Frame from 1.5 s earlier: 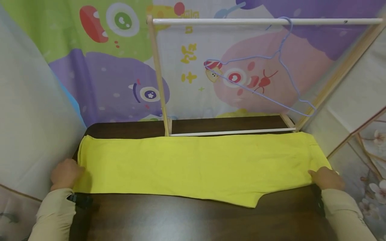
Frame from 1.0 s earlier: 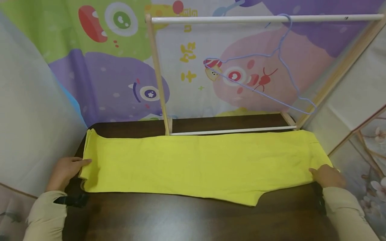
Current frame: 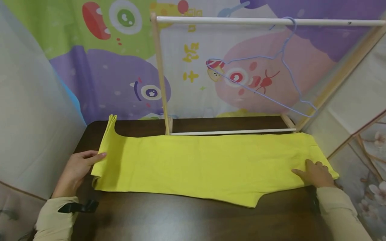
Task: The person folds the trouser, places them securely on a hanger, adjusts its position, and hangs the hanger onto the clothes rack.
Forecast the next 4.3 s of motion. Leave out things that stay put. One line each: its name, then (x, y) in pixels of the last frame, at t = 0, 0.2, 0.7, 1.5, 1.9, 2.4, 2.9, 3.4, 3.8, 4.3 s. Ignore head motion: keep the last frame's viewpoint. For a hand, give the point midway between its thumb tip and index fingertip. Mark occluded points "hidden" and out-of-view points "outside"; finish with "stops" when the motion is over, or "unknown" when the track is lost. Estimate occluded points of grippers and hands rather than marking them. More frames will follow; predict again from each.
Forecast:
yellow trousers: (210, 166) (211, 166) (216, 166) (221, 166) (224, 166) (227, 166) (229, 166) stops
left hand: (109, 152) (114, 151) (126, 153) (151, 154) (166, 153) (186, 152) (200, 154) (201, 158) (202, 152) (205, 159)
right hand: (292, 164) (292, 164) (292, 164) (292, 165) (292, 164) (292, 164) (292, 165) (290, 165) (280, 162) (276, 161)

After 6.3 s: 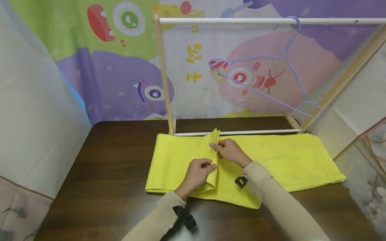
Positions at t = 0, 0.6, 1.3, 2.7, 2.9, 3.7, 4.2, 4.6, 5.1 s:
yellow trousers: (232, 169) (231, 170) (230, 170) (226, 166) (227, 165) (230, 163) (233, 164) (236, 163) (238, 163)
left hand: (213, 162) (213, 164) (215, 164) (195, 173) (188, 172) (166, 171) stops
right hand: (210, 147) (211, 152) (215, 151) (219, 144) (224, 142) (239, 140) (246, 141) (249, 142) (249, 143)

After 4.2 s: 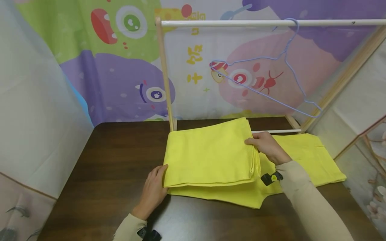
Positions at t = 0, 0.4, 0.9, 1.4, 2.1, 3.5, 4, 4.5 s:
yellow trousers: (234, 163) (236, 163) (238, 163) (241, 164) (243, 164) (224, 170) (211, 174) (211, 174)
left hand: (168, 171) (169, 172) (169, 172) (175, 175) (178, 179) (147, 177) (131, 180) (132, 184)
right hand: (246, 141) (249, 141) (250, 143) (265, 141) (267, 138) (246, 145) (233, 149) (231, 149)

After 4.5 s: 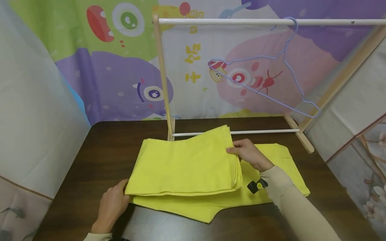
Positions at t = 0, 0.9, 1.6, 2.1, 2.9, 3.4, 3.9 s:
yellow trousers: (209, 174) (210, 173) (216, 173) (220, 173) (225, 173) (228, 173) (230, 174)
left hand: (129, 184) (133, 185) (142, 185) (149, 185) (154, 185) (159, 188) (163, 188)
right hand: (229, 149) (235, 147) (251, 146) (262, 147) (267, 145) (279, 147) unknown

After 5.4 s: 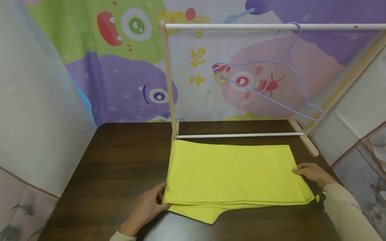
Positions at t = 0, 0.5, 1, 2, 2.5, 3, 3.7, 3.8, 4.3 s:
left hand: (169, 191) (170, 190) (171, 189) (169, 177) (168, 172) (170, 163) stops

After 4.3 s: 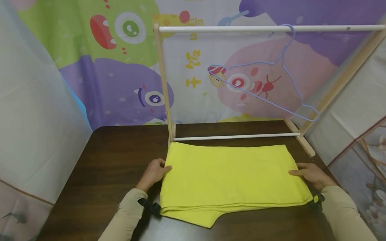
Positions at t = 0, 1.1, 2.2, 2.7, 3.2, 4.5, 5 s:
yellow trousers: (229, 179) (209, 172) (206, 173) stops
left hand: (169, 165) (150, 160) (148, 184) (148, 192) (145, 198) (149, 150) (150, 149)
right hand: (284, 166) (264, 150) (264, 172) (267, 176) (265, 182) (253, 147) (250, 142)

